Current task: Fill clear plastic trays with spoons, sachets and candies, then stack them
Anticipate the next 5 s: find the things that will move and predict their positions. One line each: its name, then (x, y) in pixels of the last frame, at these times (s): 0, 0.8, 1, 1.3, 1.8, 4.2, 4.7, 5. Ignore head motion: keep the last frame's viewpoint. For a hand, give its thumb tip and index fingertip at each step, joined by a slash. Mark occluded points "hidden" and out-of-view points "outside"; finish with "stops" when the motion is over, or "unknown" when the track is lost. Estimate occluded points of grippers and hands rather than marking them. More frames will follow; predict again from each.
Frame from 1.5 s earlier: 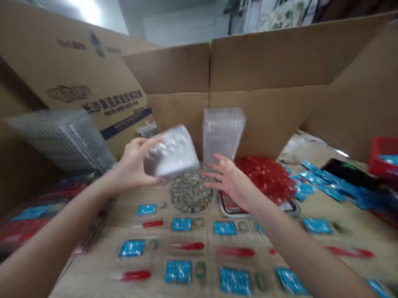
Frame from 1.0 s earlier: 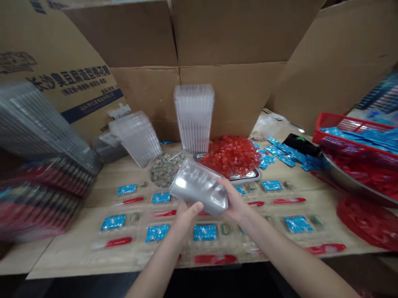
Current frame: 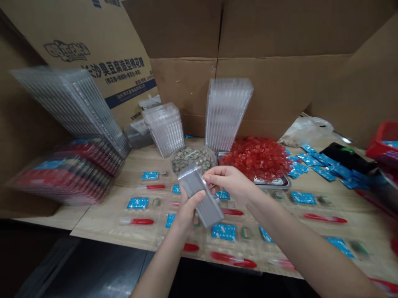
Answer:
stack of nested clear plastic trays: (201, 196) (178, 188) (187, 186) (195, 186) (208, 195) hidden (250, 196) (216, 196)
left hand: (203, 191)/(196, 178) (178, 183)/(176, 172) (188, 185)/(187, 172) (201, 192)/(180, 166) (211, 195)/(205, 172) (137, 113)/(134, 114) (141, 123)/(125, 116) unknown
right hand: (203, 178)/(204, 182) (178, 169)/(179, 172) (180, 177)/(184, 164) (186, 184)/(193, 147) (195, 181)/(198, 151) unknown

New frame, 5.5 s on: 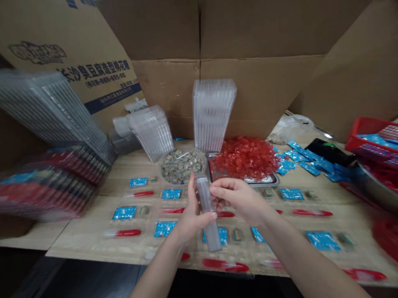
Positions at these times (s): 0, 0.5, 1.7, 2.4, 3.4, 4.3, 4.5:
stack of nested clear plastic trays: (208, 214) (205, 213) (143, 199) (172, 203) (170, 202) (162, 202) (163, 202)
clear plastic tray: hidden hidden hidden hidden hidden (175, 183) (170, 153)
left hand: (217, 214)/(194, 177) (211, 212)/(200, 177) (145, 188)/(140, 179) (179, 192)/(161, 175) (172, 188)/(156, 175) (167, 188)/(166, 176) unknown
right hand: (208, 190)/(209, 197) (206, 186)/(205, 192) (190, 149)/(190, 152) (167, 180)/(172, 186) (172, 171)/(172, 175) (175, 162)/(179, 166) (174, 152)/(176, 152)

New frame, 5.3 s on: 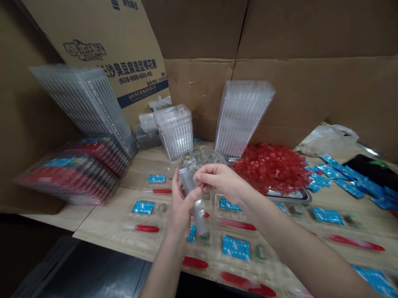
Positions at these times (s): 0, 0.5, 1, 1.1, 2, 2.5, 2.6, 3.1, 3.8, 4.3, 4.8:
stack of nested clear plastic trays: (195, 203) (194, 195) (192, 197) (194, 198) (188, 198) (183, 198) (179, 195) (184, 196) (183, 201) (182, 202) (189, 208)
clear plastic tray: hidden hidden hidden hidden hidden (193, 173) (202, 156) (198, 157) hidden hidden hidden
left hand: (195, 187)/(181, 171) (197, 182)/(179, 167) (195, 184)/(177, 170) (198, 184)/(179, 169) (191, 184)/(173, 170) (184, 184)/(167, 170) (180, 183)/(163, 171) (187, 184)/(167, 170) (183, 187)/(180, 174) (184, 188)/(180, 174) (188, 191)/(187, 177)
right hand: (197, 173)/(200, 178) (189, 171)/(190, 176) (201, 166)/(201, 169) (193, 176)/(193, 180) (196, 167)/(196, 172) (198, 161)/(200, 164) (204, 147)/(205, 149) (185, 170)/(185, 176) (175, 177)/(179, 182) (176, 177)/(179, 183) (198, 175)/(199, 181)

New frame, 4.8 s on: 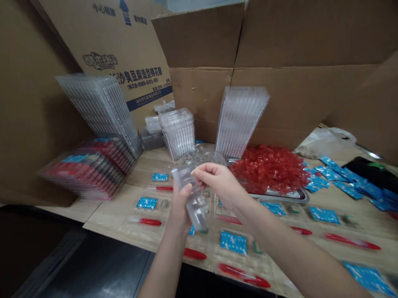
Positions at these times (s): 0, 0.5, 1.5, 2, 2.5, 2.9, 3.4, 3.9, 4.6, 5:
stack of nested clear plastic trays: (189, 199) (190, 191) (194, 198) (181, 190) (186, 191) (171, 188) (177, 187) (173, 184) (179, 173) (170, 183)
clear plastic tray: hidden hidden hidden hidden hidden (197, 153) (203, 162) hidden hidden hidden
left hand: (189, 183)/(188, 173) (192, 179)/(183, 167) (200, 186)/(188, 169) (178, 176)/(182, 175) (181, 177)/(184, 175) (165, 176)/(172, 174) (172, 174)/(177, 175) (165, 172)/(171, 172) (170, 163)/(179, 164) (157, 175)/(171, 174)
right hand: (197, 169)/(198, 174) (189, 168)/(187, 172) (189, 175)/(190, 179) (200, 208)/(197, 213) (207, 208)/(205, 213) (215, 166)/(214, 171) (197, 201)/(194, 207) (198, 191)/(197, 195) (199, 177)/(194, 176) (188, 197)/(179, 190)

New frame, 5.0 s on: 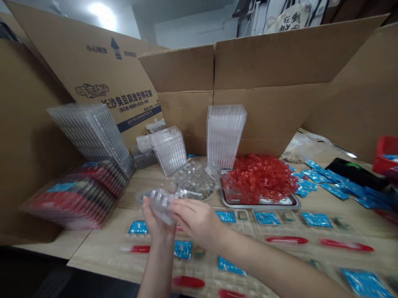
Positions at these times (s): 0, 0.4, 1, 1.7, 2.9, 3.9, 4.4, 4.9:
stack of nested clear plastic trays: (159, 204) (159, 212) (185, 205) (172, 204) (223, 218) (130, 137) (139, 140) (151, 145)
clear plastic tray: hidden hidden hidden (190, 184) (239, 185) stops
left hand: (147, 197)/(161, 194) (138, 207)/(154, 196) (181, 196)/(176, 187) (167, 195)/(166, 187) (203, 210)/(191, 194) (129, 134)/(119, 132) unknown
right hand: (176, 218)/(168, 212) (188, 185)/(187, 175) (199, 218)/(198, 224) (203, 194)/(204, 199) (244, 215)/(237, 210) unknown

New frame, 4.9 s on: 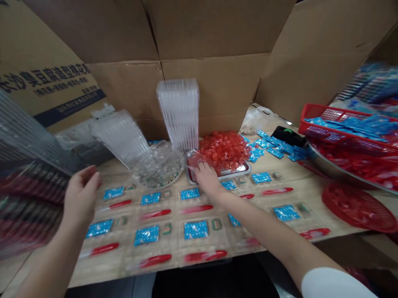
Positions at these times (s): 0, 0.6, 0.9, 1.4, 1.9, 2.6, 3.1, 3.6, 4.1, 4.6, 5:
clear plastic tray: (200, 166) (218, 223) (215, 228) (200, 221) hidden hidden hidden hidden hidden hidden hidden
red wrapped candies: hidden hidden hidden hidden hidden hidden hidden (210, 191) (218, 233) (218, 251) (220, 228)
left hand: (108, 182)/(105, 175) (203, 216)/(198, 208) (201, 222)/(195, 213) (188, 243)/(186, 224) (189, 187)/(196, 181) (197, 177)/(201, 175) (197, 176)/(199, 169) (211, 195)/(211, 188) (211, 233)/(216, 216) (218, 244)/(212, 240) (213, 234)/(214, 231)
right hand: (199, 172)/(196, 172) (244, 222)/(248, 202) (238, 214)/(236, 202) (227, 214)/(222, 199) (245, 142)/(248, 143) (214, 161)/(211, 152) (235, 158)/(232, 154) (212, 194)/(208, 191) (221, 232)/(212, 226) (224, 253)/(216, 246) (225, 226)/(220, 226)

